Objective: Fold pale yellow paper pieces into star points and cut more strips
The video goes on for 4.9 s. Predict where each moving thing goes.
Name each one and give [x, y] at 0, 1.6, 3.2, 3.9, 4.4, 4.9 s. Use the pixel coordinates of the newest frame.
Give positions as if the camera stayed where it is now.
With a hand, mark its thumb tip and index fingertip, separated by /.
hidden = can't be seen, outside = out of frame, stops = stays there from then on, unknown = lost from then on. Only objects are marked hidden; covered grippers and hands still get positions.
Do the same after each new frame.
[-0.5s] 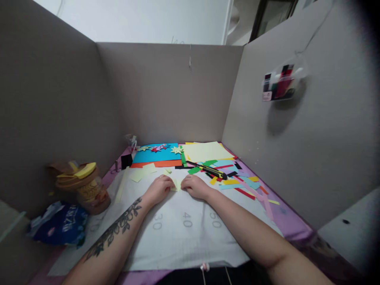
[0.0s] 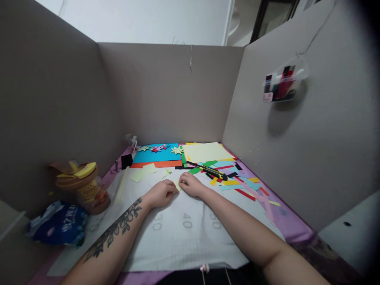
right hand: [180, 184]/[179, 186] [184, 178]/[183, 176] [186, 189]/[182, 192] [186, 194]/[179, 196] [185, 193]/[177, 194] [174, 197]/[171, 190]

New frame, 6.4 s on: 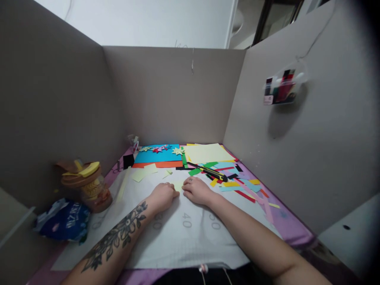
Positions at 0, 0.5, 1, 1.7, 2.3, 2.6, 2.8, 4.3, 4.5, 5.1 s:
left hand: [174, 197]/[176, 200] [170, 199]/[178, 195] [166, 194]/[173, 189] [178, 188]/[176, 187] [173, 190]/[177, 186] [177, 196]/[183, 199] [176, 199]/[182, 201] [178, 198]/[180, 201] [178, 198]/[180, 200] [178, 200]/[183, 200]
right hand: [184, 193]/[183, 192] [185, 189]/[183, 190] [188, 192]/[185, 192] [184, 183]/[179, 174] [182, 188]/[179, 191] [185, 191]/[183, 193] [186, 189]/[184, 191] [184, 183]/[183, 186] [184, 183]/[183, 186] [186, 182]/[187, 179]

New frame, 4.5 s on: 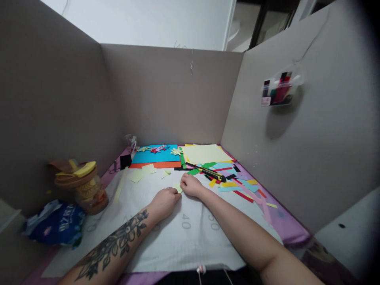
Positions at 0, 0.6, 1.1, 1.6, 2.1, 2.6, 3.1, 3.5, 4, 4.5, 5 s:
left hand: [176, 199]/[178, 201] [177, 201]/[182, 201] [177, 200]/[180, 202] [175, 200]/[179, 201] [170, 194]/[173, 195] [171, 194]/[177, 193] [172, 194]/[175, 196] [172, 192]/[174, 194] stops
right hand: [182, 184]/[182, 186] [185, 183]/[186, 180] [188, 192]/[181, 193] [187, 191]/[181, 190] [189, 194]/[180, 195] [188, 193]/[180, 195] [187, 196]/[176, 196] [185, 197]/[176, 197] stops

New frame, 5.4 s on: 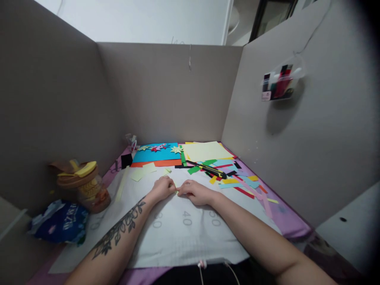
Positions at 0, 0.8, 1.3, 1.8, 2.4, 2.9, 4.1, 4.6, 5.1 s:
small pale yellow folded paper piece: [177, 191] [177, 190] [173, 187] [173, 188] [175, 189] [177, 181] [178, 184] [174, 185] [178, 183]
left hand: [173, 187]/[173, 189] [173, 187]/[174, 189] [169, 184]/[169, 182] [168, 184]/[169, 183] [171, 189]/[171, 189] [175, 184]/[171, 181] [177, 185]/[177, 182] [181, 189]/[179, 182] [181, 186]/[178, 177]
right hand: [188, 195]/[178, 197] [185, 195]/[177, 198] [185, 197]/[177, 199] [184, 197]/[178, 197] [188, 190]/[182, 190] [185, 185]/[185, 188] [184, 187]/[185, 190] [183, 190]/[184, 194] [184, 184]/[187, 188]

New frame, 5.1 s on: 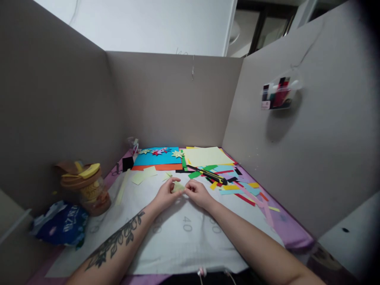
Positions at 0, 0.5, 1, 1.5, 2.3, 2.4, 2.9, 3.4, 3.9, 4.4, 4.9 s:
left hand: [182, 191]/[179, 181] [175, 183]/[172, 177] [174, 192]/[177, 193] [179, 190]/[178, 191] [183, 191]/[179, 188] [184, 193]/[179, 184] [182, 191]/[177, 185] [179, 189]/[174, 182] [181, 192]/[178, 183] [180, 191]/[180, 185] [178, 186]/[175, 179]
right hand: [185, 189]/[188, 193] [189, 185]/[191, 188] [187, 191]/[184, 187] [187, 191]/[187, 192] [185, 189]/[189, 184] [185, 189]/[189, 184] [187, 189]/[192, 182] [193, 182]/[196, 180] [187, 188]/[184, 189] [184, 191]/[185, 188] [184, 188]/[188, 183]

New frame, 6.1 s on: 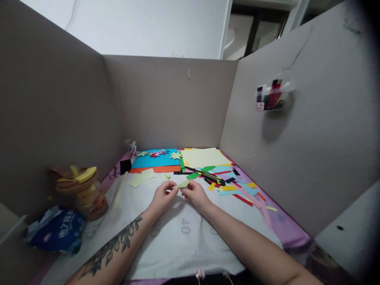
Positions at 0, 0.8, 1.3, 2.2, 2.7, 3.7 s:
left hand: [178, 188]/[177, 190] [180, 193]/[180, 191] [181, 197]/[180, 197] [178, 190]/[179, 189] stops
right hand: [181, 190]/[183, 189] [187, 189]/[183, 190] [190, 192]/[184, 190] [182, 192]/[182, 190] [180, 191]/[182, 191] [182, 189]/[183, 190]

